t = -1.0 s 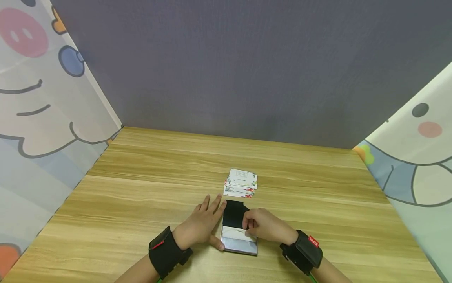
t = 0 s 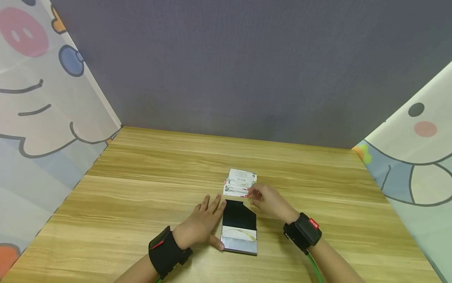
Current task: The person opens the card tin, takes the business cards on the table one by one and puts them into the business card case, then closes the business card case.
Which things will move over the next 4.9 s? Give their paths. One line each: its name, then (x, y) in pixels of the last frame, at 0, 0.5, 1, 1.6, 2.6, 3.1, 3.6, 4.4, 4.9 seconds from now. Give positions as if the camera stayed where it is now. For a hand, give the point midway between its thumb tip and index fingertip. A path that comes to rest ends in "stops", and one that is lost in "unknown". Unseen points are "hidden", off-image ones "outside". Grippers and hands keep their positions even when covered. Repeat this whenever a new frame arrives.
white business card with dark corner motif: (243, 177) (243, 177) (242, 178) (242, 177) (243, 177) (243, 185) (242, 203) (240, 222) (240, 229)
right hand: (250, 203) (254, 185) (252, 179) (249, 180) (253, 176) (253, 185) (252, 202) (250, 219) (249, 226)

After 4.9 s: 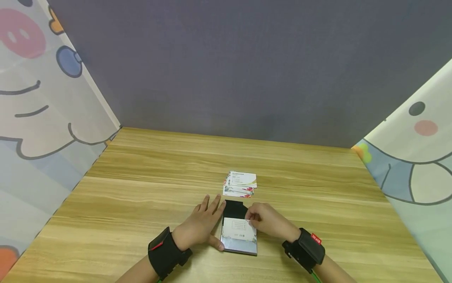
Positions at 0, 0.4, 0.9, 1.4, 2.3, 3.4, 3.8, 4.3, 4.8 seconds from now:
right hand: (248, 227) (248, 232) (247, 236) (246, 230) (249, 196) (248, 182) (248, 181) (249, 180) (253, 176)

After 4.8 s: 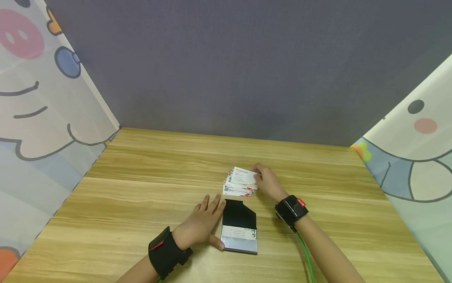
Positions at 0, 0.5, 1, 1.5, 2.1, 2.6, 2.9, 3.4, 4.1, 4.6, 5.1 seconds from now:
white business card with black text and gold swoosh: (245, 176) (244, 183) (244, 198) (242, 214) (241, 222) (239, 229) (239, 231) stops
right hand: (253, 175) (255, 181) (253, 197) (250, 212) (248, 219) (247, 227) (246, 230) (246, 235) (244, 232) (247, 212) (251, 195)

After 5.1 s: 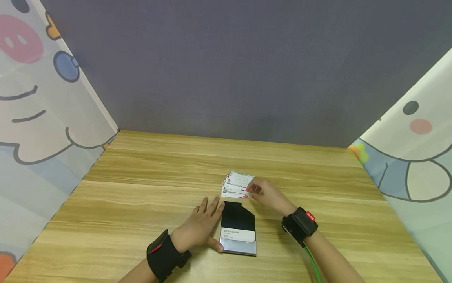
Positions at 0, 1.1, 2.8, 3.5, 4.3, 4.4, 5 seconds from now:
business card with green floral border: (241, 180) (241, 180) (242, 180) (245, 179) (245, 200) (244, 203) (239, 218)
right hand: (250, 196) (250, 185) (254, 180) (256, 178) (254, 195) (254, 198) (247, 214)

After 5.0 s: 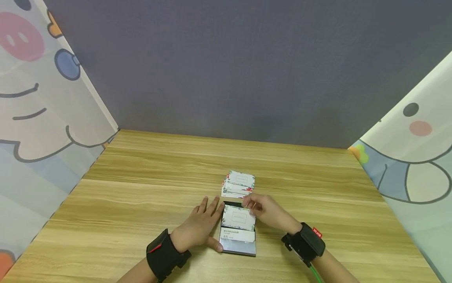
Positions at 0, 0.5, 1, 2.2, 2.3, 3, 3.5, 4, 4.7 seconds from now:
business card with green floral border: (239, 218) (238, 227) (238, 228) (237, 235) stops
right hand: (247, 214) (245, 223) (244, 225) (241, 237) (241, 236) (246, 204) (251, 187) (249, 183) (248, 184)

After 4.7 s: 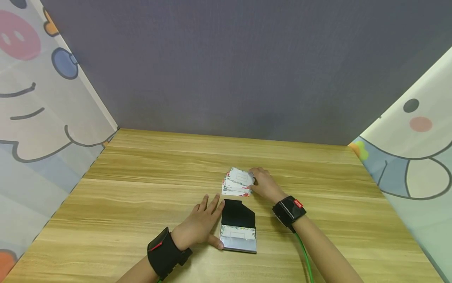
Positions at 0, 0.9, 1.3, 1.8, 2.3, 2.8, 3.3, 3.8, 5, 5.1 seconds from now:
business card with green floral border: (242, 177) (243, 177) (243, 182) (243, 194) (239, 213) (239, 214) (238, 226) (238, 229) stops
right hand: (248, 182) (252, 178) (254, 183) (253, 195) (249, 211) (248, 214) (247, 223) (243, 231) (242, 216) (242, 208)

